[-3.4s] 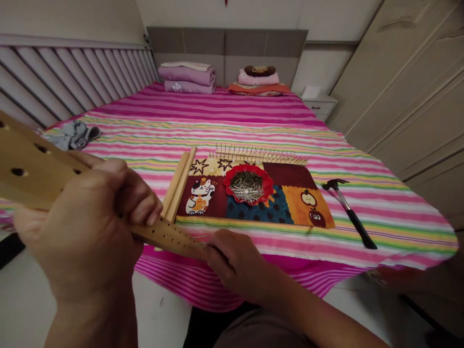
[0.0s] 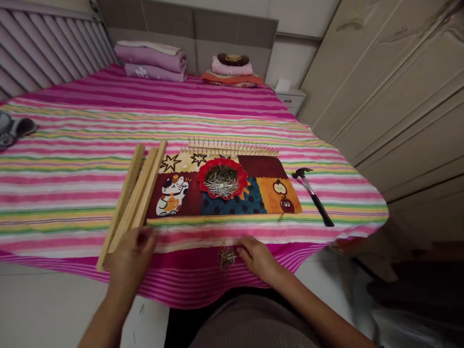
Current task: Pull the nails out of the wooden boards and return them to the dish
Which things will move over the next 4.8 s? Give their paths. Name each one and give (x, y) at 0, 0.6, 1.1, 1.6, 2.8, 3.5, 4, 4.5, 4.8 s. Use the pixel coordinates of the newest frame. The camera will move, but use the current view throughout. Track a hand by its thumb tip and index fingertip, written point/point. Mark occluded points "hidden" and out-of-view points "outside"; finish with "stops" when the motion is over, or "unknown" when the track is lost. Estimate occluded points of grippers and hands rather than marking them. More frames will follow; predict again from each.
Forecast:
large bunch of metal nails: (228, 256) (228, 256) (230, 253) (226, 261) (221, 265) (224, 269) (231, 259) (236, 252) (229, 198)
left hand: (153, 231)/(150, 229) (217, 240)/(211, 234) (227, 252)/(224, 243) (220, 286)/(222, 285) (214, 294)/(218, 296) (215, 291)/(216, 296) (214, 290)/(216, 294) (212, 290)/(216, 293) (209, 289)/(218, 291)
right hand: (238, 248)/(235, 251) (244, 254)/(239, 249) (240, 256)/(232, 247) (235, 279)/(228, 250) (225, 270)/(220, 263) (228, 272)/(225, 268) (230, 262)/(232, 264) (234, 253)/(233, 252) (225, 196)/(228, 195)

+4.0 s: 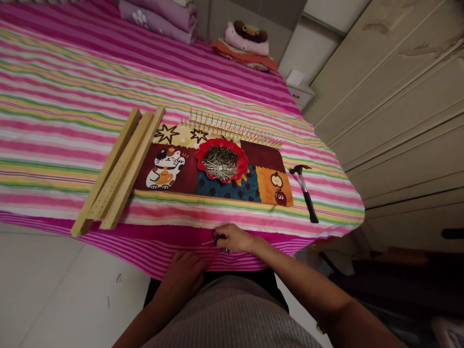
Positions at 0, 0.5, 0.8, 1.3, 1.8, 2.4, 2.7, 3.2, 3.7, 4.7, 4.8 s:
wooden board with nail holes: (108, 168) (108, 168) (108, 168) (108, 168) (108, 168) (108, 168) (108, 168) (108, 168) (108, 168) (99, 166) (86, 175)
large bunch of metal nails: (220, 241) (227, 234) (231, 179) hidden hidden hidden hidden hidden hidden hidden hidden
small bunch of metal nails: hidden (220, 251) (220, 251) (220, 251) (220, 251) (215, 233) (211, 220) (216, 184) hidden hidden hidden
left hand: (199, 268)/(200, 272) (196, 267)/(201, 271) (194, 267)/(203, 269) (194, 266)/(202, 270) (200, 275)/(201, 278) (201, 278)/(202, 277) (199, 282)/(200, 280) (200, 275)/(205, 274) (147, 303)/(154, 291) (89, 208)/(82, 204) (58, 228)/(54, 227)
right hand: (218, 244)/(219, 245) (225, 236)/(224, 234) (226, 177)/(229, 177) (231, 163)/(226, 160) (227, 255)/(218, 240) (215, 250)/(210, 254) (214, 225)/(215, 229) (217, 191)/(213, 192) (199, 262)/(196, 269) (203, 264)/(199, 273) (204, 264)/(200, 271)

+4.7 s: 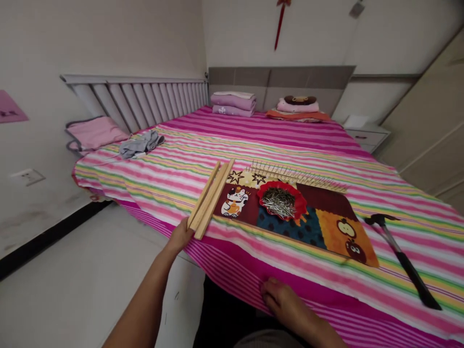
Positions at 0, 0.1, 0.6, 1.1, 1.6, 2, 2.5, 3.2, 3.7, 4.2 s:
wooden board with nail holes: (204, 193) (198, 198) outside outside outside (169, 215) (209, 183) stops
left hand: (198, 218)/(193, 215) (185, 226)/(181, 225) outside unknown
right hand: (267, 292)/(263, 301) (267, 293)/(263, 300) (257, 288)/(254, 295) (258, 292)/(255, 300) (261, 295)/(259, 302) (266, 296)/(262, 304) (265, 282)/(262, 291) (224, 217)/(224, 204) stops

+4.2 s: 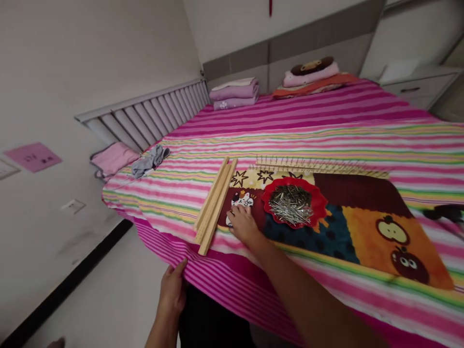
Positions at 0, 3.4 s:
left hand: (182, 254)/(187, 254) (237, 294)/(234, 285)

